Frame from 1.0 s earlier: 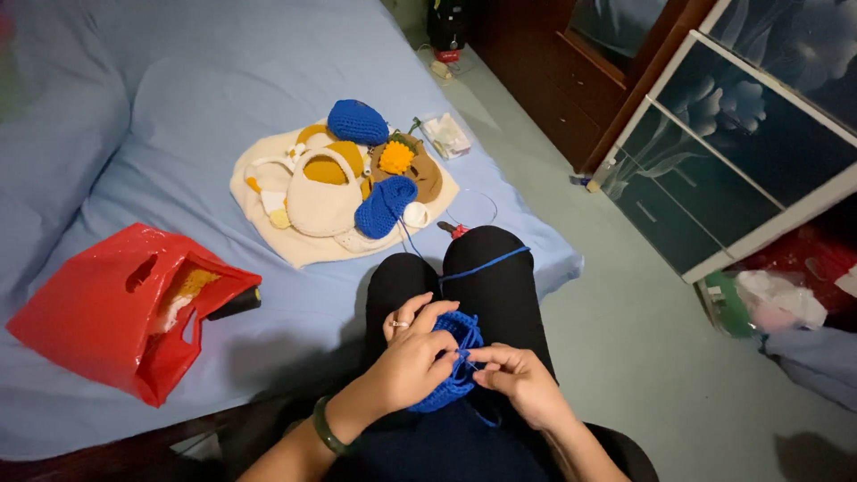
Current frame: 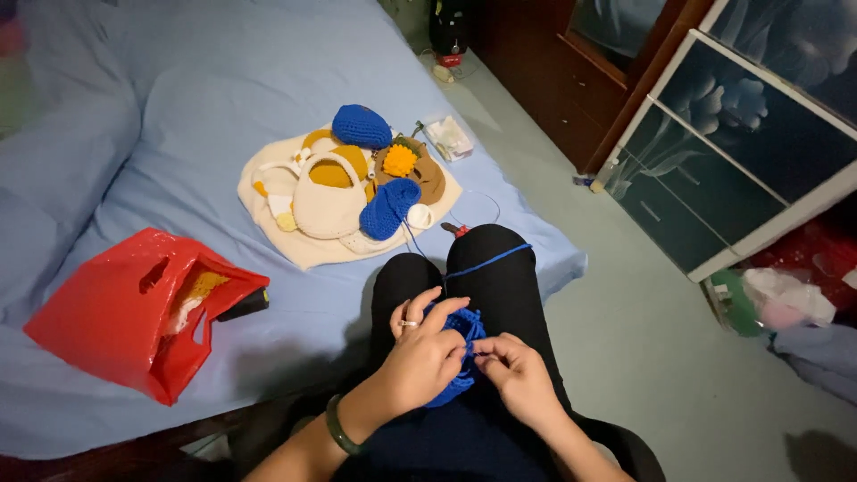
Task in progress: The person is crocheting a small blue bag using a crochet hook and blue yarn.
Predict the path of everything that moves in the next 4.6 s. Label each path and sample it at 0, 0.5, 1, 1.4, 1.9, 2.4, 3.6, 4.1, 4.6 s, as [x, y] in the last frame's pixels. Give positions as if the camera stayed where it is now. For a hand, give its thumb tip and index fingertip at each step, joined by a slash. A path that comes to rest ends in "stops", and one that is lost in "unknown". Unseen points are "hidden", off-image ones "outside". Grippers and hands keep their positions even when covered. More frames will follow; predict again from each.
right hand: [480, 359]/[467, 352] [474, 362]/[465, 357] [465, 351]/[461, 345] [525, 300]/[521, 310] [502, 330]/[500, 312] [488, 345]/[480, 337] [475, 362]/[464, 343] [480, 360]/[468, 351] [481, 357]/[468, 354]

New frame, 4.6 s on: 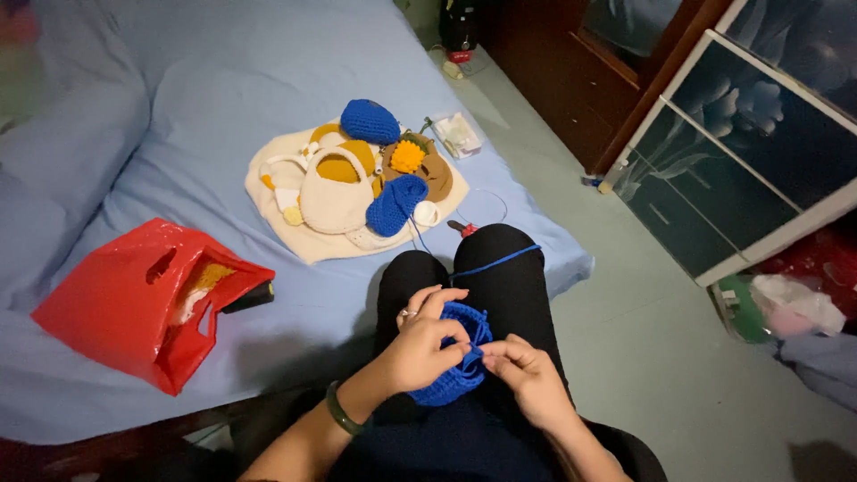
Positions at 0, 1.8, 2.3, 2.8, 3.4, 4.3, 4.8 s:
small blue crocheted bag: [450, 359] hidden hidden [494, 428] [426, 349] [430, 359] [441, 360]

